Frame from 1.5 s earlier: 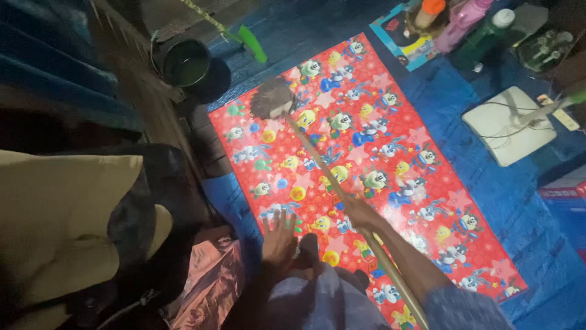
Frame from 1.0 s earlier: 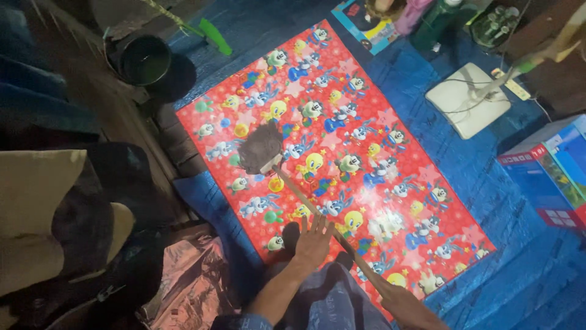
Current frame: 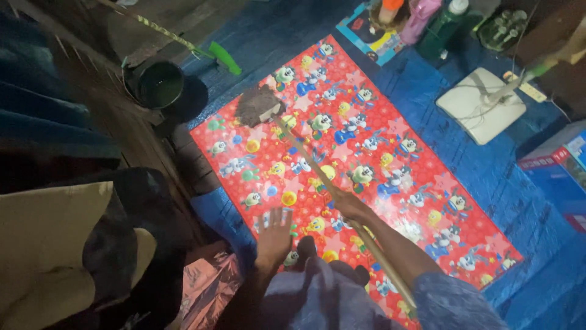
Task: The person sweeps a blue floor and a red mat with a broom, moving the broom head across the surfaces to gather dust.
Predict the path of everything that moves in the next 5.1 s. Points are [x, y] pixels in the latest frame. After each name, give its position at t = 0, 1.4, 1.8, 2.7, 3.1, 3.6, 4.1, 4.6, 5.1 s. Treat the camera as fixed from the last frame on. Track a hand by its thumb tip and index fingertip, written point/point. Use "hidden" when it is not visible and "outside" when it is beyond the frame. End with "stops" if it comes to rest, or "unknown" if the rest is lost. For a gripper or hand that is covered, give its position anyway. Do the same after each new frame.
wooden-handled broom with grey-brown head: [313, 165] [358, 195] [316, 147] [398, 212] [416, 228] [373, 171] [331, 130] [370, 161] [420, 203]
left hand: [290, 235]/[287, 211] [362, 242]/[366, 222] [309, 213]/[306, 189] [406, 254]/[413, 235] [411, 269]/[418, 249] [363, 235]/[364, 211] [307, 205]/[306, 180] [348, 207]/[351, 186] [420, 238]/[425, 219]
right hand: [335, 205]/[330, 189] [405, 271]/[398, 245] [332, 182]/[328, 168] [469, 315]/[461, 285] outside/[470, 301] [404, 231]/[398, 206] [348, 170]/[346, 150] [406, 219]/[396, 195] [484, 288]/[468, 254]

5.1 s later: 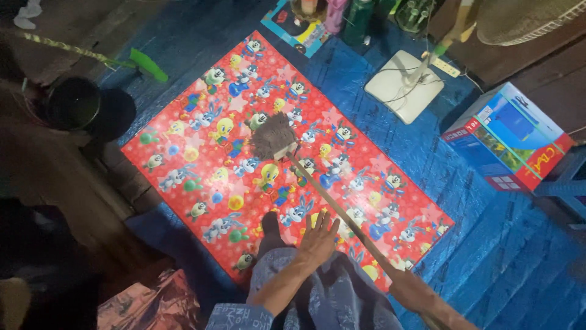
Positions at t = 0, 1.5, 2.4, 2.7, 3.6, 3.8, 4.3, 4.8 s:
wooden-handled broom with grey-brown head: [333, 204] [290, 139] [345, 182] [303, 141] [292, 111] [325, 131] [355, 175] [318, 129]
left hand: [332, 240]/[335, 219] [271, 198]/[272, 171] [326, 214]/[333, 197] [282, 186]/[286, 169] [259, 175]/[262, 158] [299, 186]/[305, 172] [339, 218]/[347, 202] [295, 176]/[298, 154]
right hand: [396, 284]/[379, 251] [322, 183]/[313, 160] [388, 251]/[378, 223] [331, 195]/[325, 173] [305, 149]/[306, 130] [348, 181]/[343, 157] [389, 253]/[383, 221] [337, 182]/[335, 160]

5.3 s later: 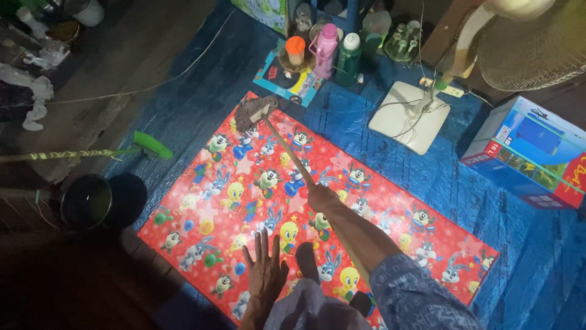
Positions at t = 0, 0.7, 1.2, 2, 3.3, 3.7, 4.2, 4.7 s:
wooden-handled broom with grey-brown head: [297, 161] [389, 215] [434, 247] [362, 197] [414, 231] [396, 197] [379, 162] [395, 211]
left hand: [285, 265]/[275, 235] [405, 289]/[399, 260] [450, 314]/[455, 286] [338, 267]/[335, 240] [419, 295]/[422, 267] [364, 264]/[365, 238] [331, 255]/[326, 229] [364, 285]/[368, 257]
right hand: [312, 196]/[314, 188] [437, 274]/[424, 244] outside/[494, 305] [384, 246]/[380, 222] [452, 317]/[447, 288] [418, 247]/[416, 241] [395, 204]/[390, 185] [419, 273]/[414, 244]

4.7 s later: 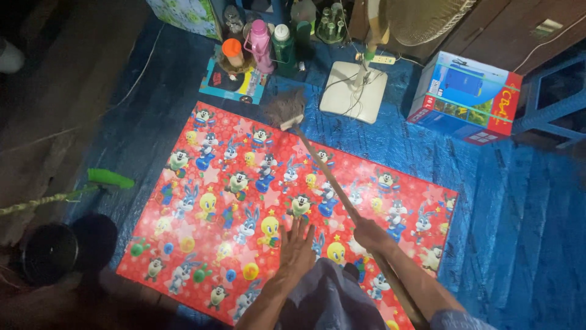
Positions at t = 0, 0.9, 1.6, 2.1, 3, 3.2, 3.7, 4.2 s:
wooden-handled broom with grey-brown head: [331, 179] [355, 190] [342, 208] [323, 153] [362, 202] [376, 215] [386, 214] [405, 188]
left hand: [310, 252]/[310, 226] [352, 262]/[353, 236] [340, 258]/[342, 233] [298, 232]/[293, 206] [354, 263]/[356, 238] [365, 277]/[365, 250] [375, 275]/[373, 247] [403, 229]/[403, 205]
right hand: [360, 230]/[353, 205] [398, 281]/[396, 253] [385, 290]/[376, 262] [339, 192]/[339, 184] [406, 280]/[397, 251] [417, 294]/[409, 268] [409, 278]/[404, 253] [458, 247]/[441, 216]

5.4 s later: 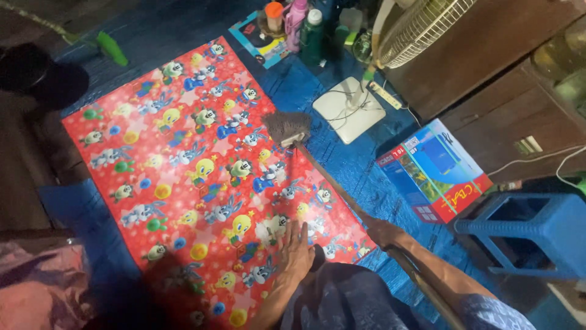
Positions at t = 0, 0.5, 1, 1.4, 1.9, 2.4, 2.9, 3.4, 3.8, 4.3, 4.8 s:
wooden-handled broom with grey-brown head: [334, 185] [364, 208] [391, 248] [371, 210] [365, 191] [383, 226] [382, 234] [361, 186] [359, 191] [383, 214] [384, 233]
left hand: [314, 248]/[304, 224] [360, 291]/[345, 263] outside/[391, 303] [386, 326]/[369, 294] [375, 298]/[354, 270] [410, 309]/[390, 276] [412, 320]/[396, 286] [380, 311]/[360, 280] [380, 307]/[359, 278] [406, 304]/[393, 274] [401, 324]/[388, 290]
right hand: [366, 229]/[359, 210] [402, 258]/[393, 242] [439, 327]/[431, 297] [406, 266]/[398, 244] [392, 229]/[383, 215] [430, 293]/[422, 272] [427, 310]/[421, 284] [380, 218]/[374, 202] [377, 223]/[370, 214] [426, 275]/[416, 254] [434, 323]/[424, 289]

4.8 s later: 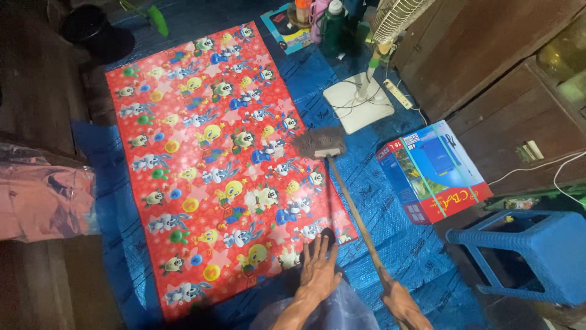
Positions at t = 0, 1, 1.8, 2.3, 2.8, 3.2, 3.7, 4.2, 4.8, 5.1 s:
wooden-handled broom with grey-brown head: [352, 204] [343, 154] [378, 223] [367, 195] [374, 213] [383, 226] [436, 280] [450, 306] [418, 223] [421, 231]
left hand: [340, 276]/[334, 244] [328, 237]/[315, 212] [384, 295]/[381, 261] [357, 288]/[349, 253] [368, 302]/[361, 267] [384, 319]/[373, 282] outside outside outside/[422, 328] outside/[441, 318]
right hand: [382, 295]/[380, 263] [359, 197]/[354, 183] [410, 326]/[409, 292] [386, 248]/[385, 236] [394, 275]/[390, 254] [402, 284]/[398, 262] outside outside [443, 264]/[433, 244] [452, 279]/[441, 261]

